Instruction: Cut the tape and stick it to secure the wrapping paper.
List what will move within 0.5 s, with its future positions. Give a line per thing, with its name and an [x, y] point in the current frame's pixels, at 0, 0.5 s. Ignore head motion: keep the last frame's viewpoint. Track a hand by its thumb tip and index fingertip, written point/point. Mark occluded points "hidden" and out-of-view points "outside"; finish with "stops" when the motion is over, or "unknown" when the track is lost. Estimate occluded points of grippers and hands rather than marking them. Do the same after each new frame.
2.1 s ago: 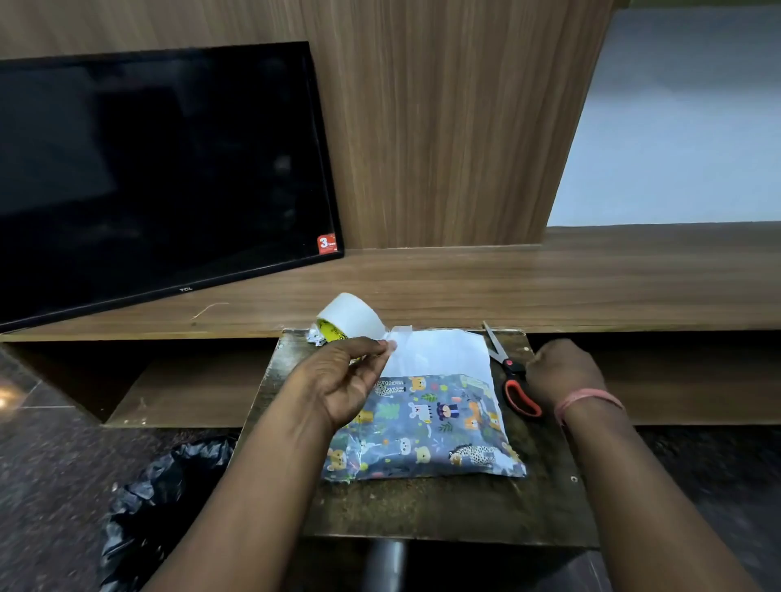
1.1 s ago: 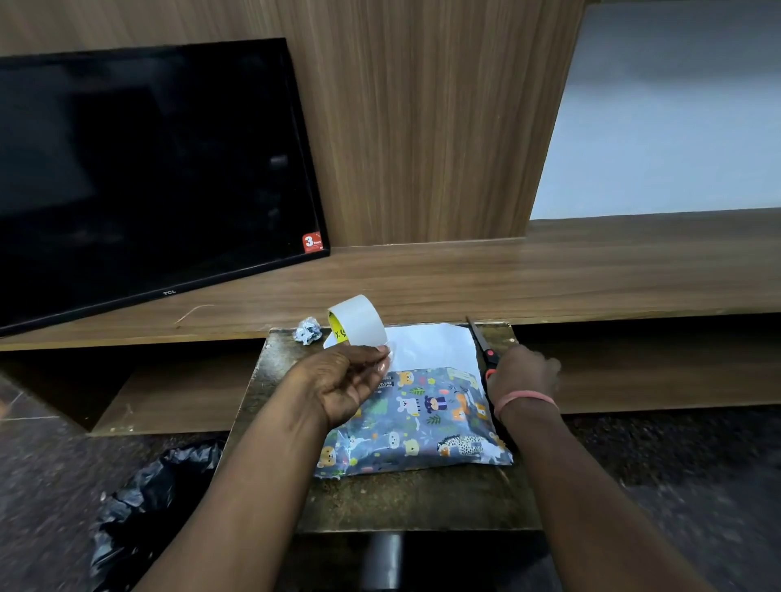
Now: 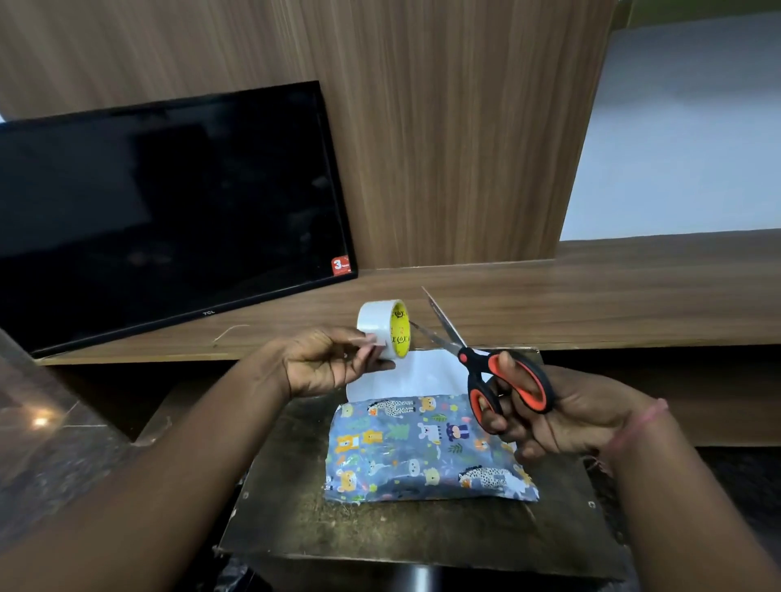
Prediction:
black and orange scissors: [477, 363] [474, 393]
right hand: [494, 361]/[484, 412] [496, 393]/[464, 421]

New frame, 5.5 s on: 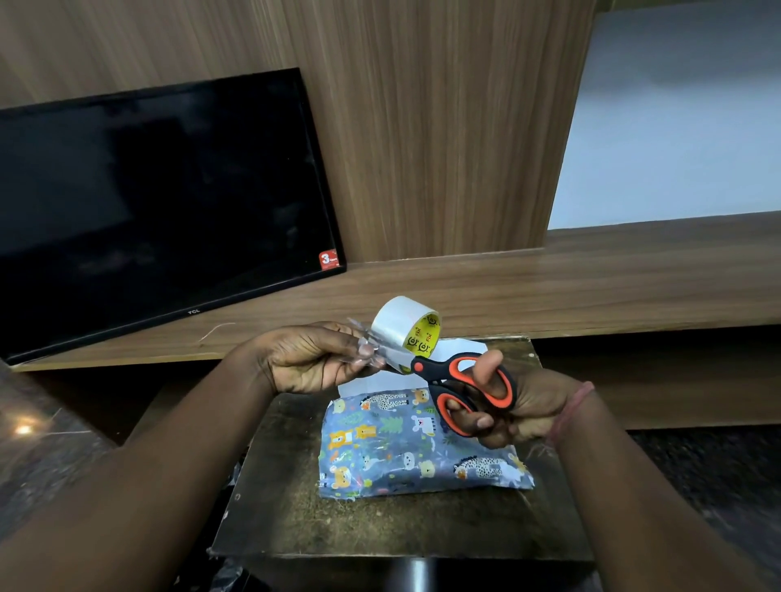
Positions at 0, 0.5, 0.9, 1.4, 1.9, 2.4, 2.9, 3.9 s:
black and orange scissors: hidden hidden hidden [454, 328] [525, 370] [507, 377] hidden hidden
left hand: [370, 363]/[384, 359] [369, 362]/[371, 355] [368, 376]/[380, 350] [364, 372]/[390, 353] [374, 375]/[385, 345] [379, 377]/[404, 347] [386, 383]/[401, 356] [427, 401]/[436, 370]

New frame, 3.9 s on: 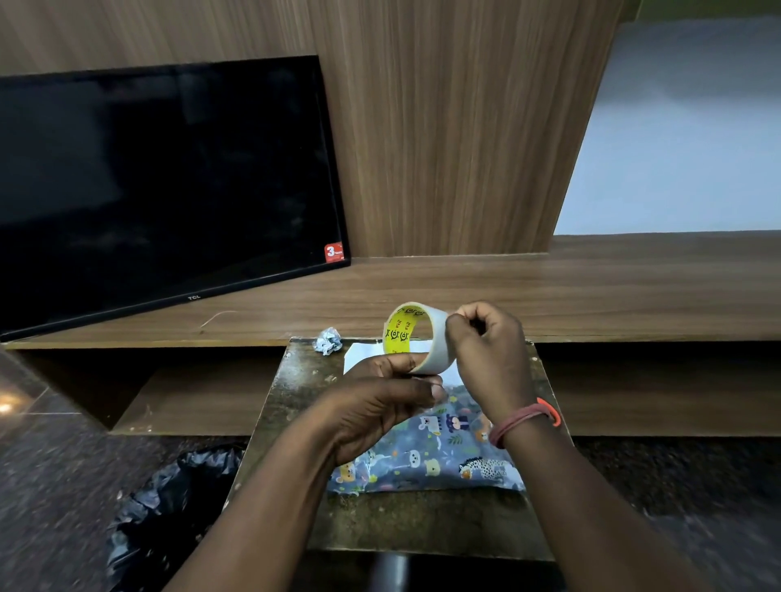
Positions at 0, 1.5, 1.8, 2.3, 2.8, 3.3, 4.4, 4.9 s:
tape roll with yellow core: [419, 338] [417, 342] [418, 342] [476, 320] [524, 354] [520, 355] [531, 358] [531, 358]
piece of clear tape: [430, 388] [418, 387] [417, 384] [417, 366] [415, 364] [414, 367] [409, 340] [423, 336]
left hand: [440, 400]/[448, 370] [414, 386]/[427, 375] [422, 399]/[432, 374] [435, 376]/[443, 354] [419, 362]/[434, 349] [420, 362]/[433, 351] [397, 332]/[375, 306] [416, 342]/[414, 355]
right hand: [453, 320]/[450, 330] [448, 333]/[421, 314] [462, 335]/[435, 305] [489, 332]/[504, 294] [538, 364]/[529, 334] [530, 357]/[523, 337] [418, 349]/[420, 355] [434, 343]/[436, 348]

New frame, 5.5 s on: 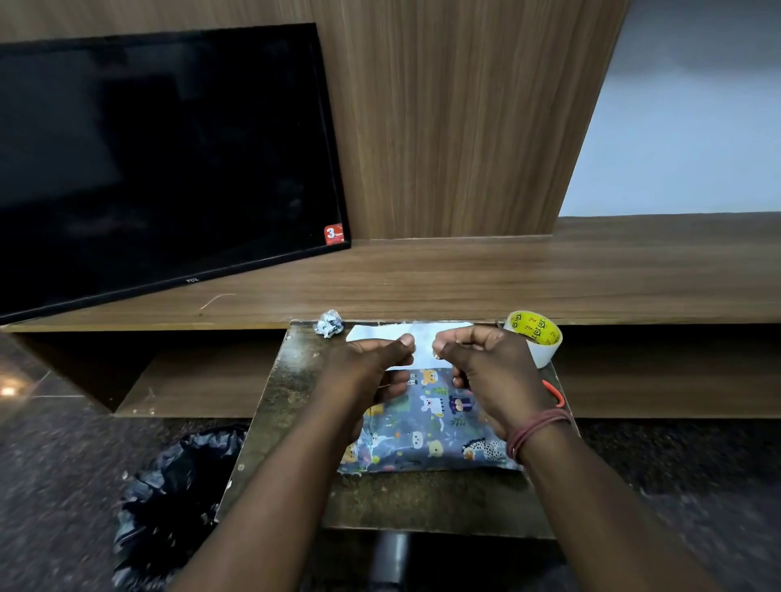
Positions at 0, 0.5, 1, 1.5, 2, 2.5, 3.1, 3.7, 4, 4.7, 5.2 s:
package in blue animal-print wrapping paper: [427, 414] [427, 414] [427, 414] [427, 414] [423, 411] [438, 419] [448, 434] [439, 447] [432, 446] [441, 449] [443, 441]
piece of clear tape: [423, 342] [461, 331] [450, 333] [456, 326] [462, 333] [490, 342] [506, 311] [476, 349] [496, 348] [479, 334] [509, 331]
left hand: [410, 340]/[410, 352] [420, 408]/[411, 373] [459, 465]/[415, 370] [430, 391]/[416, 369] [412, 345]/[400, 307] [410, 362]/[402, 352] [388, 398]/[399, 393] [453, 438]/[415, 395] [441, 462]/[413, 402] [461, 454]/[438, 373] [467, 451]/[451, 395]
right hand: [437, 341]/[439, 343] [464, 346]/[464, 349] [456, 346]/[458, 345] [468, 336]/[463, 336] [484, 332]/[464, 344] [536, 340]/[482, 340] [545, 306]/[506, 315] [495, 348]/[476, 357] [525, 342]/[495, 351] [490, 350]/[485, 339] [532, 337]/[521, 338]

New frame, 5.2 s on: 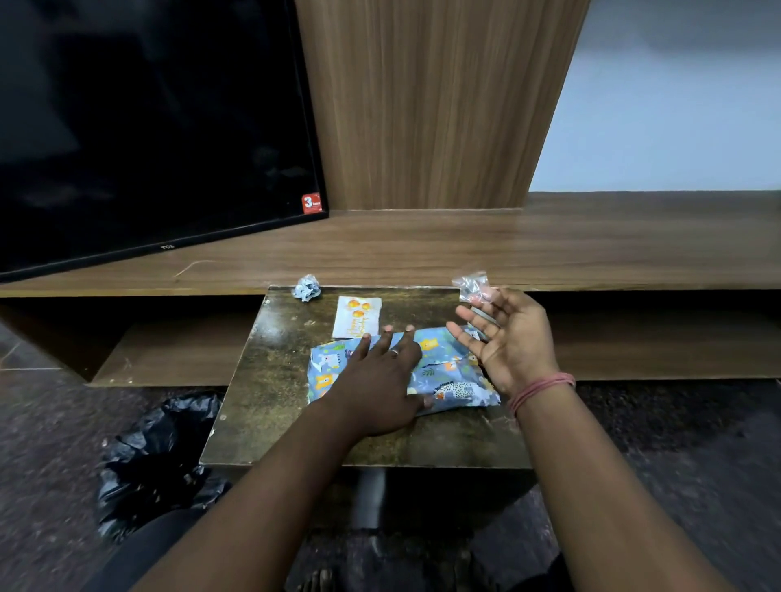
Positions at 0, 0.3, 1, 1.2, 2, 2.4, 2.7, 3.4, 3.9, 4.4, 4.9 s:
piece of clear tape: [472, 288] [451, 289] [434, 318] [432, 320] [407, 367] [405, 376] [408, 373] [409, 379] [411, 378] hidden hidden
left hand: [433, 397]/[421, 350] [428, 394]/[439, 347] [408, 402]/[385, 366] [404, 394]/[384, 376] [394, 398]/[384, 379] [388, 419]/[381, 391] [389, 430]/[382, 395] [398, 434]/[384, 399] [399, 396]/[404, 343] [395, 394]/[402, 344] [395, 445]/[391, 388]
right hand: [493, 294]/[483, 294] [475, 289]/[461, 295] [462, 318]/[436, 322] [448, 323]/[436, 326] [424, 371]/[410, 369] [420, 362]/[411, 364] [417, 356]/[412, 361] [419, 374]/[413, 376] [419, 375]/[412, 377] [461, 338]/[449, 334] [413, 414]/[415, 352]

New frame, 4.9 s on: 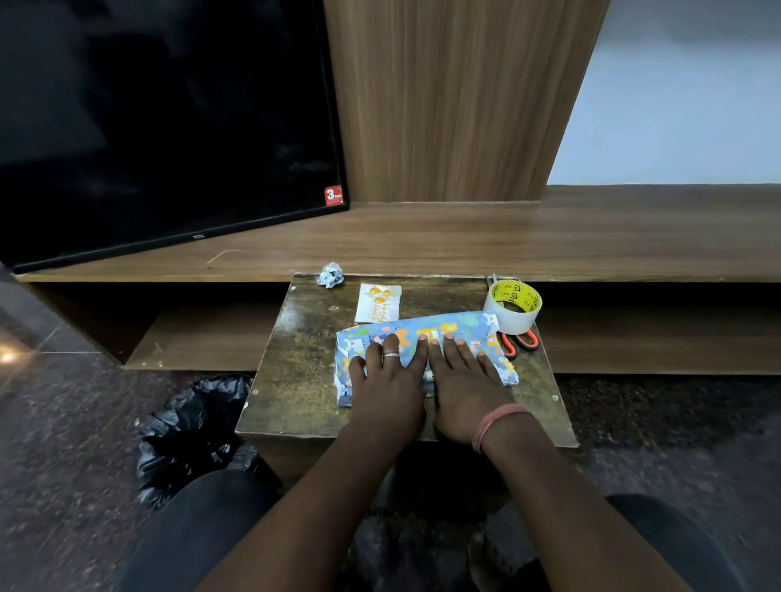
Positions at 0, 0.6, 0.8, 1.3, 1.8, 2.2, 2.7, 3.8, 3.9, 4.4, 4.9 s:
tape roll with yellow core: [512, 306] [512, 306] [512, 306] [512, 306] [512, 306] [512, 306] [512, 306] [509, 295] [509, 295] [459, 258] [424, 272]
left hand: [415, 422]/[411, 370] [435, 378]/[375, 321] [366, 327]/[328, 335] [348, 309]/[340, 342] [333, 320]/[328, 328] [329, 326]/[328, 315] [327, 319]/[320, 319] [434, 318]/[410, 301] [437, 313]/[415, 300] [429, 288]/[432, 280] [413, 298]/[427, 275]
right hand: [433, 392]/[435, 335] [438, 377]/[484, 325] [468, 345]/[476, 349] [486, 326]/[514, 339] [475, 343]/[480, 357] [470, 334]/[478, 349] [480, 345]/[495, 343] [506, 315]/[497, 314] [508, 313]/[501, 318] [479, 244]/[475, 243] [433, 268]/[442, 244]

